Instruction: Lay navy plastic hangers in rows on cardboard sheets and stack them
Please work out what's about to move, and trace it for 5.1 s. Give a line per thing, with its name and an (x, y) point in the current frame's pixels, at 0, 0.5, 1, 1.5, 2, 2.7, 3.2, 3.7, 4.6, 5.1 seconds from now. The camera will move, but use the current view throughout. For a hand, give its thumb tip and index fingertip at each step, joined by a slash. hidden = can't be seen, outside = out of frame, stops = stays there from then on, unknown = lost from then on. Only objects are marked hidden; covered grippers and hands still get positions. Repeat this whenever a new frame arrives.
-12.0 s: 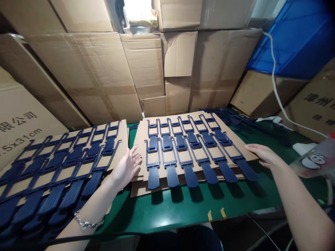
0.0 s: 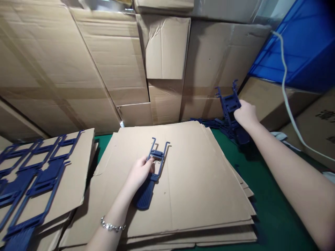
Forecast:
navy plastic hanger: (154, 176) (153, 175) (129, 174) (115, 159) (106, 159) (106, 159) (106, 159) (106, 159) (106, 159) (102, 162)
bunch of navy plastic hangers: (233, 114) (181, 159) (181, 163) (183, 166) (185, 164) (247, 143) (227, 136) (233, 136) (245, 137) (234, 140)
navy plastic hanger: hidden hidden hidden hidden hidden hidden (147, 152) (159, 184) (131, 168) (130, 158)
left hand: (154, 158)/(152, 167) (154, 162)/(155, 165) (143, 178)/(144, 179) (123, 170)/(122, 160) (135, 167)/(133, 156) (166, 175)/(169, 159) (139, 158)/(145, 157) (154, 177)/(164, 170) (151, 177)/(148, 175) (138, 165)/(126, 154)
right hand: (237, 110)/(234, 108) (186, 156)/(184, 157) (184, 158)/(181, 157) (183, 159)/(181, 158) (187, 159)/(183, 158) (252, 128)/(228, 119) (223, 129)/(213, 124) unknown

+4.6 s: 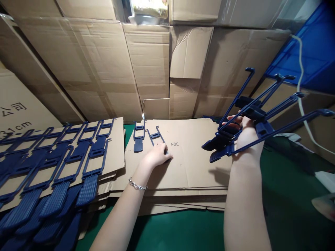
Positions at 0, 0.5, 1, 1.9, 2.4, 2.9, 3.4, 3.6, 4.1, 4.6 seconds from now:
bunch of navy plastic hangers: (252, 120) (244, 122) (240, 125) (235, 127) (201, 132) (191, 138) (164, 129) (158, 129) (135, 119) (118, 125)
navy plastic hanger: (159, 144) (154, 139) (152, 140) (151, 140) stops
navy plastic hanger: hidden hidden hidden hidden hidden hidden hidden hidden (179, 134) (173, 141)
left hand: (171, 154)/(168, 153) (160, 146)/(149, 137) (157, 146)/(146, 139) (157, 152)/(156, 143) (185, 141)/(190, 142) (191, 139)/(199, 148) (173, 129)/(175, 132) (164, 125)/(168, 128) (144, 118)/(146, 124) (125, 125)/(128, 124)
right hand: (246, 114)/(234, 118) (239, 115)/(228, 120) (233, 116)/(224, 122) (228, 117)/(220, 123) (196, 122)/(190, 127) (193, 129)/(208, 113) (183, 134)/(184, 125) (163, 152)/(167, 144) (177, 151)/(179, 151) (173, 156)/(177, 151)

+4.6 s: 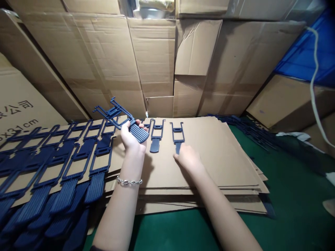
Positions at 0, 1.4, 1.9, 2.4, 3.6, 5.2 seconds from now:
bunch of navy plastic hangers: (124, 122) (167, 122) (151, 116) (153, 117) (174, 123) (173, 130)
navy plastic hanger: (178, 139) hidden (172, 136) stops
navy plastic hanger: hidden hidden (196, 128) (187, 133) stops
navy plastic hanger: hidden hidden hidden hidden (294, 182) (177, 136)
left hand: (130, 122)/(134, 121) (178, 130)/(174, 125) (155, 121)/(155, 120) (155, 121)/(156, 120) (180, 135)/(180, 125) (180, 131)/(175, 128)
right hand: (178, 154)/(182, 149) (169, 146)/(171, 129) (199, 134)/(203, 126) (187, 144)/(189, 138) (284, 179)/(286, 176) (251, 137)/(257, 134)

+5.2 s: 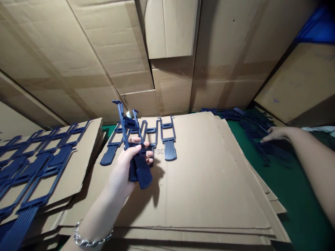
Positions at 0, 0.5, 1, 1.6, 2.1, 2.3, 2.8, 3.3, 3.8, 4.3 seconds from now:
bunch of navy plastic hangers: (132, 145) (127, 145) (120, 151) (114, 155) (100, 165) (99, 168) (124, 183) (82, 154) (93, 152) (94, 156)
navy plastic hanger: (138, 153) (133, 154) (126, 158) hidden hidden hidden hidden hidden hidden hidden
bunch of navy plastic hangers: (259, 136) hidden hidden (139, 161) (127, 176) (128, 188) (140, 228) (113, 153) (123, 157) (126, 159)
navy plastic hanger: hidden hidden hidden hidden hidden hidden (186, 154) (218, 125) (205, 146) (208, 140)
left hand: (142, 146)/(139, 141) (136, 146)/(134, 140) (127, 145)/(131, 150) (122, 152)/(138, 143) (110, 149)/(118, 152) (109, 151)/(117, 164) (133, 171)/(141, 185) (74, 129)/(74, 142) (86, 130)/(89, 142) (87, 134)/(84, 146)

